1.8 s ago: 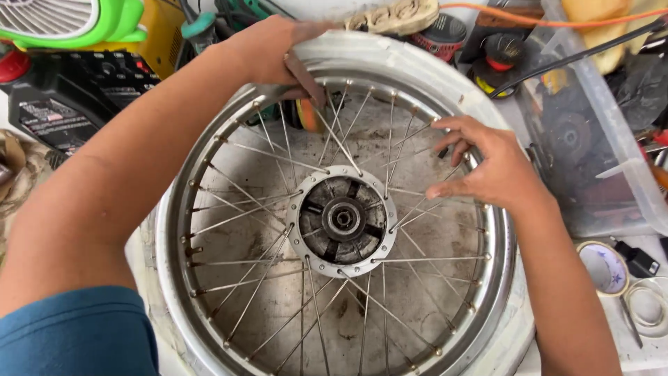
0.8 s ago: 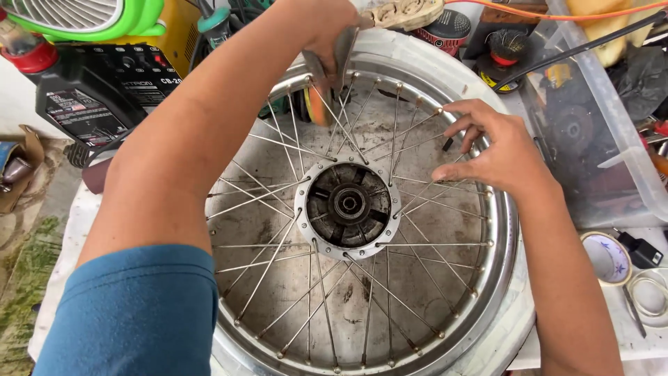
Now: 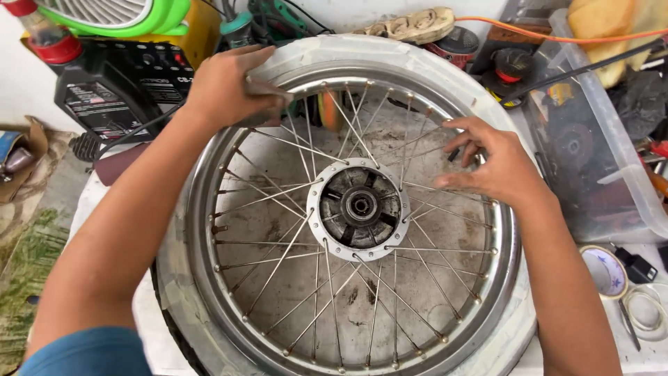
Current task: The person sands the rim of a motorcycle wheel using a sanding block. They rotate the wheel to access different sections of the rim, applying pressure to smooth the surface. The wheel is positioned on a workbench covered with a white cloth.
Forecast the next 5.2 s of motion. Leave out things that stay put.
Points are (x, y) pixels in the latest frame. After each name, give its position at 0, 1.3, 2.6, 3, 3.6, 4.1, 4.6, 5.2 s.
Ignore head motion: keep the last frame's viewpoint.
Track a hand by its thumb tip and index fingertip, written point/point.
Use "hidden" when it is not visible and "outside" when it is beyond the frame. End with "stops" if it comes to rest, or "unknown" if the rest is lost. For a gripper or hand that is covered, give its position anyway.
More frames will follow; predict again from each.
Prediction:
folded piece of sandpaper: (265, 102) (268, 113) (287, 107) (278, 105) (284, 110) (274, 92) (231, 69) (293, 257)
left hand: (279, 105)/(270, 47) (259, 114)/(271, 44) (286, 113)/(268, 62) (275, 113)/(267, 82) (282, 110)/(272, 48) (283, 110)/(267, 64) (233, 59)/(230, 63) (277, 277)/(286, 220)
right hand: (439, 187)/(445, 129) (445, 188)/(447, 132) (441, 186)/(444, 129) (442, 187)/(445, 128) (438, 192)/(442, 133) (434, 193)/(439, 133) (447, 184)/(452, 132) (281, 358)/(282, 278)

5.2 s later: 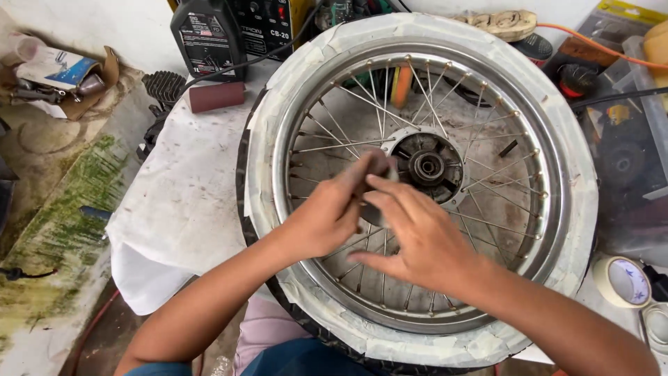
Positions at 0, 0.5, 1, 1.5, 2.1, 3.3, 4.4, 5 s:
folded piece of sandpaper: (376, 183) (352, 76) (323, 101) (321, 104) (334, 116) (325, 107) hidden hidden
left hand: (359, 196)/(375, 151) (276, 36)/(281, 27) (252, 72)/(267, 70) (250, 76)/(267, 76) (251, 81)/(265, 78) (245, 78)/(262, 76) (245, 79)/(266, 80) (231, 78)/(263, 83)
right hand: (350, 263)/(367, 195) (342, 109)/(348, 117) (339, 115)/(333, 115) (338, 105)/(331, 106) (346, 138)/(339, 120) (326, 99)/(330, 112) (301, 39)/(318, 74) (281, 56)/(304, 108)

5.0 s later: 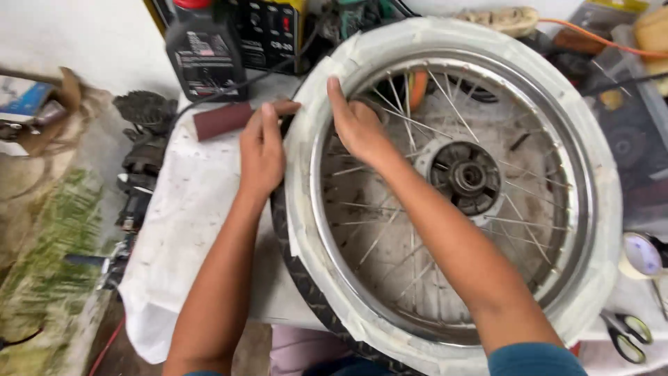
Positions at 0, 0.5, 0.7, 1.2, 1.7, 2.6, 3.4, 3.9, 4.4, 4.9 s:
folded piece of sandpaper: hidden (341, 134) (332, 118) (340, 122) (327, 126) (336, 129) (338, 130) (340, 129) (342, 130) (347, 147)
right hand: (322, 84)/(329, 130) (352, 140)/(348, 163) (317, 148)/(333, 155) (348, 139)/(359, 155) (343, 145)/(338, 141) (345, 134)/(350, 141) (358, 145)/(355, 145) (339, 134)/(355, 144) (336, 116)/(362, 148) (353, 157)/(378, 172)

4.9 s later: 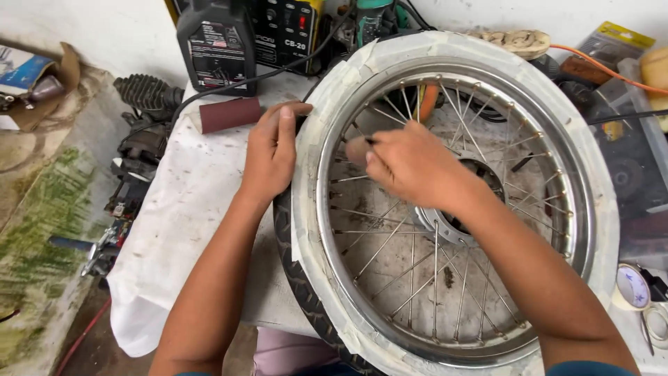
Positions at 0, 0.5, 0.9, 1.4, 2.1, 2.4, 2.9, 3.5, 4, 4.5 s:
folded piece of sandpaper: (358, 149) (349, 150) (367, 155) (348, 152) (355, 154) (348, 151) (343, 153) (345, 148) (345, 159) (358, 180)
left hand: (282, 109)/(310, 105) (286, 109)/(308, 104) (290, 110)/(308, 103) (292, 110)/(308, 103) (293, 111)/(308, 104) stops
right hand: (364, 161)/(387, 178) (356, 165)/(376, 171) (361, 165)/(347, 158) (366, 161)/(365, 166) (355, 170)/(371, 170) (343, 172)/(360, 177) (341, 170)/(352, 180) (344, 162)/(349, 170) (347, 171)/(347, 179) (364, 204)/(369, 202)

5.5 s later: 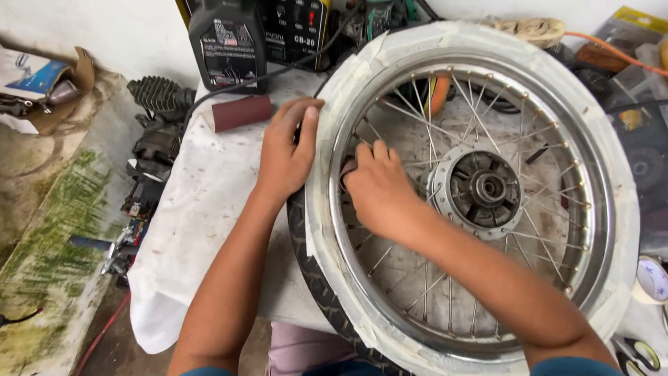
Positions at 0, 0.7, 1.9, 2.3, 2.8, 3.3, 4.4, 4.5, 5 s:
folded piece of sandpaper: (349, 170) (351, 171) (356, 184) (355, 183) (364, 203) (354, 202) (367, 221) (364, 219) (369, 222)
left hand: (313, 108)/(326, 101) (315, 111)/(327, 102) (329, 121)/(337, 107) (328, 117)/(337, 104) (327, 120)/(335, 106) stops
right hand: (362, 185)/(365, 193) (369, 189)/(365, 191) (375, 192)/(361, 193) (372, 193)/(363, 197) (381, 207)/(368, 207) (369, 212)/(358, 207) (378, 233)/(368, 223) (369, 227)/(364, 218) (378, 238)/(377, 230)

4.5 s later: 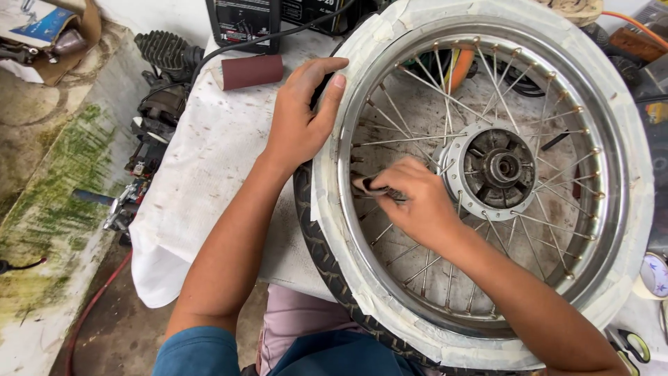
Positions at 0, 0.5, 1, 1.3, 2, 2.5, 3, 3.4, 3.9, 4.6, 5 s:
folded piece of sandpaper: (369, 187) (375, 189) (377, 198) (370, 185) (372, 187) (363, 203) (360, 191) (383, 186) (381, 207) (370, 195) (373, 196)
left hand: (340, 80)/(347, 65) (338, 78)/(347, 64) (339, 78)/(347, 65) (340, 80)/(347, 65) (341, 81)/(348, 67) (341, 79)/(349, 65) (341, 80)/(348, 66) (340, 82)/(346, 67) (339, 81)/(346, 66) (364, 205)/(365, 182) (356, 199)/(356, 202)
right hand: (374, 195)/(369, 186) (382, 207)/(382, 198) (371, 202)/(362, 187) (369, 193)/(361, 181) (368, 188)/(363, 176) (379, 211)/(354, 198) (380, 212)/(355, 193) (384, 200)/(366, 182) (390, 224)/(375, 204) (383, 207)/(379, 187) (411, 231)/(406, 185)

